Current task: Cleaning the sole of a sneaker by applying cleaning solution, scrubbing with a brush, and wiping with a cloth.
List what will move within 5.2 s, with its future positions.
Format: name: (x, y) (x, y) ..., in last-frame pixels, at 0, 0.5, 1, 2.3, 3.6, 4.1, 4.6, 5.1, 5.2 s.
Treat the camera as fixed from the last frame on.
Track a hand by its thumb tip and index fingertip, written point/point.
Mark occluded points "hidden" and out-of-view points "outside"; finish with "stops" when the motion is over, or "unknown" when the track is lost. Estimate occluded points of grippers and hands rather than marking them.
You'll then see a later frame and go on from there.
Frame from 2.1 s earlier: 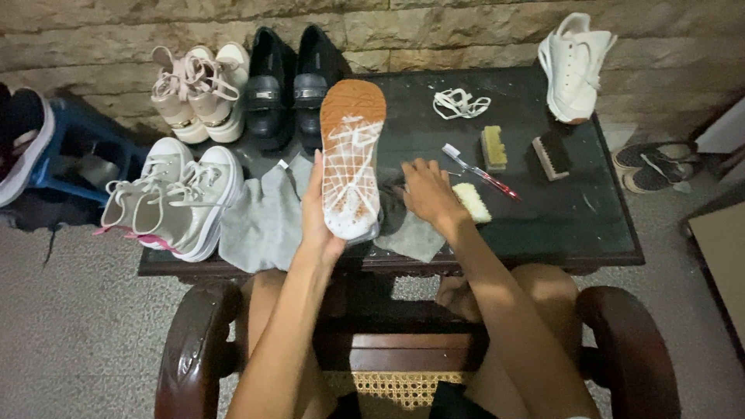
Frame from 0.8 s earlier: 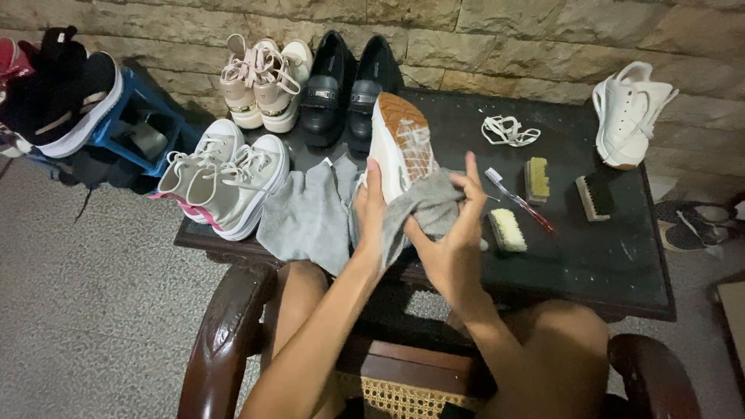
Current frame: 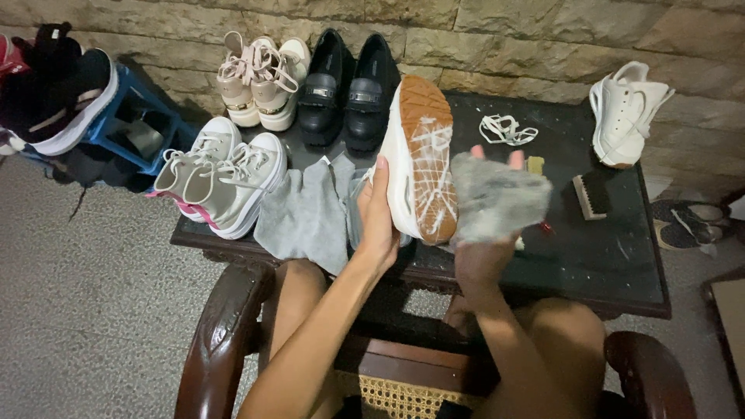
white sneaker with brown sole: (421, 161) (458, 187) (468, 189) (396, 139) (413, 136) (381, 143) (393, 136) (389, 150) (391, 150)
stained grey cloth: (498, 200) (545, 198) (506, 197) (408, 219) (403, 211) (471, 187) (409, 211) (492, 187) (494, 193)
left hand: (383, 152)/(399, 170) (427, 179)/(425, 212) (425, 187)/(426, 223) (358, 140)/(372, 164) (363, 159)/(377, 177) (336, 144)/(365, 150) (359, 145)/(383, 160) (350, 151)/(381, 147) (353, 151)/(384, 149)
right hand: (467, 234)/(492, 208) (529, 196)/(531, 174) (489, 199)/(507, 179) (424, 228)/(399, 222) (418, 207)/(430, 188) (512, 181)/(488, 168) (397, 233)/(447, 176) (480, 184)/(481, 175) (469, 188)/(476, 174)

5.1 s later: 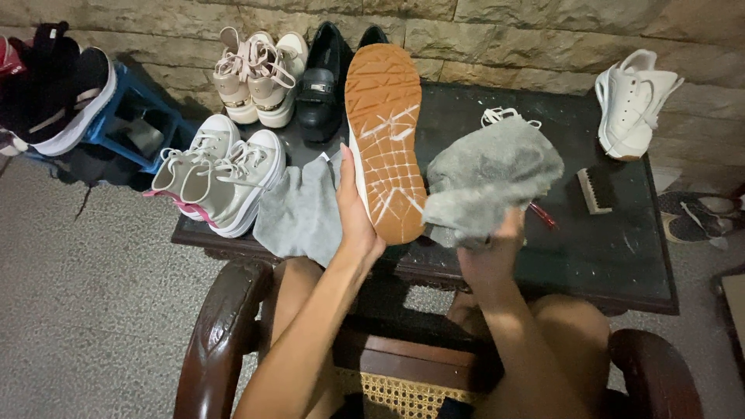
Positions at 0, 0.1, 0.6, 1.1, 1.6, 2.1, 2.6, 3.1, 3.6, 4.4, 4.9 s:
white sneaker with brown sole: (385, 144) (387, 145) (397, 138) (419, 141) (393, 138) (411, 155) (432, 160) (441, 166) (441, 166) (436, 168) (435, 170)
stained grey cloth: (491, 180) (494, 187) (422, 224) (426, 231) (411, 220) (462, 208) (458, 225) (461, 231) (457, 234) (467, 226) (468, 226)
left hand: (345, 147)/(378, 141) (347, 147)/(380, 143) (359, 146)/(382, 154) (371, 140)/(391, 174) (355, 148)/(375, 177) (363, 147)/(390, 172) (382, 160)/(400, 192) (388, 173)/(400, 206) (384, 171)/(398, 205) (385, 166)/(398, 199) (396, 168)/(403, 203)
right hand: (479, 178)/(481, 168) (467, 183)/(475, 167) (426, 219)/(446, 186) (428, 219)/(453, 186) (408, 235)/(431, 165) (477, 194)/(487, 170) (455, 189)/(478, 167) (478, 183)/(486, 176) (465, 180)/(474, 174) (489, 173)/(490, 159) (482, 175)/(473, 171)

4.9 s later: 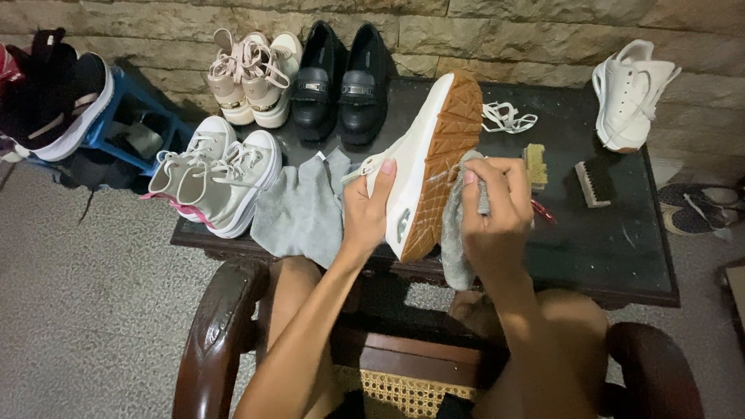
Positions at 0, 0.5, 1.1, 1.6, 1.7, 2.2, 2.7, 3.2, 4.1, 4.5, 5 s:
white sneaker with brown sole: (427, 166) (426, 165) (426, 164) (422, 159) (422, 160) (405, 156) (393, 145) (392, 147) (386, 150) stops
stained grey cloth: (460, 221) (453, 221) (455, 211) (486, 176) (495, 165) (432, 185) (440, 207) (416, 210) (451, 223) (452, 239) (415, 240)
left hand: (388, 165)/(397, 200) (390, 164)/(396, 200) (390, 159)/(397, 192) (379, 146)/(390, 184) (379, 149)/(390, 185) (363, 146)/(381, 179) (345, 134)/(367, 159) (349, 139)/(370, 165) (350, 142)/(370, 160) (352, 142)/(374, 153) (346, 148)/(364, 166)
right hand: (472, 170)/(463, 166) (459, 182)/(450, 177) (506, 178)/(498, 168) (518, 179)/(515, 168) (486, 181)/(482, 174) (439, 186)/(437, 185) (491, 185)/(485, 180) (431, 216)/(429, 207) (510, 181)/(502, 175) (439, 218)/(439, 198) (390, 225)/(430, 225)

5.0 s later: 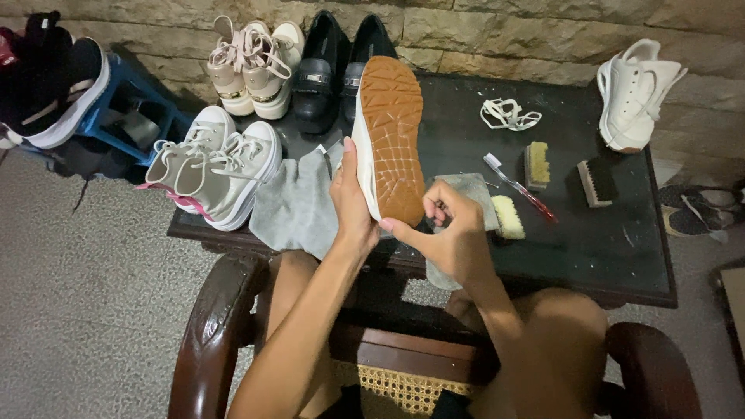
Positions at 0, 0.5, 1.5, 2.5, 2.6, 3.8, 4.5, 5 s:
white sneaker with brown sole: (389, 142) (380, 139) (309, 169) (299, 122) (302, 122) (325, 127) (344, 133) (383, 149)
scrub brush with cream bristles: (508, 216) (508, 216) hidden (390, 203) (382, 201) (409, 219) (431, 196) (409, 186)
left hand: (349, 141)/(367, 160) (347, 139)/(370, 149) (285, 162)/(304, 156) (265, 131)/(297, 125) (270, 132)/(300, 125) (289, 131)/(324, 123) (306, 134)/(334, 132) (351, 144)/(370, 150)
right hand: (393, 220)/(433, 221) (416, 210)/(432, 197) (419, 215)/(419, 182) (388, 206)/(399, 193) (383, 205)/(387, 193) (415, 225)/(406, 206) (437, 204)/(430, 176) (447, 213)/(404, 181)

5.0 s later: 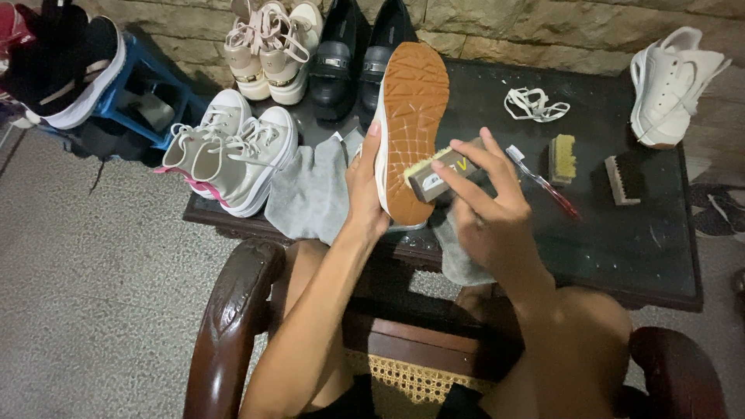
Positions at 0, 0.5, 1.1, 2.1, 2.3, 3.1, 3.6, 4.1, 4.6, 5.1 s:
white sneaker with brown sole: (411, 134) (404, 136) (428, 134) (431, 142) (438, 150) (438, 140) (441, 134) (441, 144) (444, 161) (446, 155)
scrub brush with cream bristles: (442, 172) (427, 209) (441, 205) (458, 195) (462, 180) (446, 193) (439, 203) (449, 195) (476, 153) (473, 165)
left hand: (378, 127)/(397, 135) (376, 130)/(394, 148) (393, 125)/(412, 150) (398, 128)/(423, 145) (408, 133)/(428, 154) (413, 128)/(419, 158) (417, 127)/(418, 158) (421, 130)/(419, 165) (428, 140)/(427, 167) (425, 138)/(422, 168)
right hand: (479, 202)/(437, 168) (410, 236)/(410, 215) (422, 229)/(421, 220) (435, 222)/(438, 216) (433, 208)/(435, 202) (422, 223)/(423, 208) (418, 224)/(419, 215) (426, 207)/(424, 194) (439, 186)/(444, 163) (435, 194)/(436, 181)

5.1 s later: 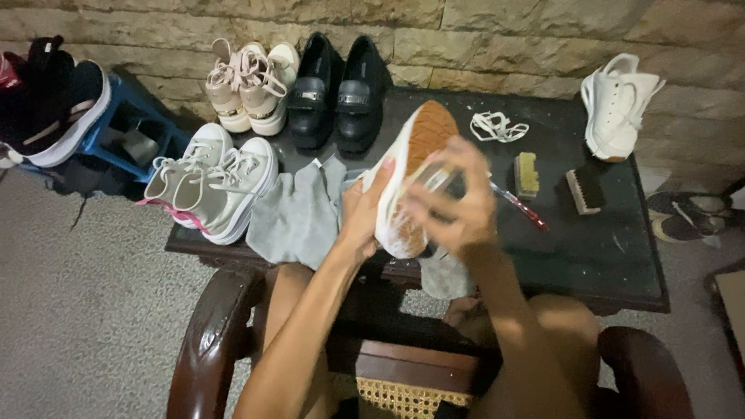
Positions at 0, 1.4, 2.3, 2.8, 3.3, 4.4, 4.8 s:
white sneaker with brown sole: (411, 177) (405, 165) (401, 166) (403, 163) (410, 177) (393, 165) (402, 164)
scrub brush with cream bristles: (433, 184) (407, 201) (399, 208) (412, 208) (436, 180) (397, 213) (414, 199)
left hand: (391, 162)/(391, 189) (390, 158)/(391, 186) (385, 152)/(390, 178) (386, 156)/(390, 179) (400, 157)/(399, 181) (379, 157)/(384, 183) (375, 155)/(390, 171)
right hand: (401, 212)/(400, 200) (389, 231)/(384, 220) (379, 239)/(375, 224) (392, 227)/(389, 212) (406, 200)/(402, 182) (377, 246)/(369, 239) (387, 233)/(387, 223)

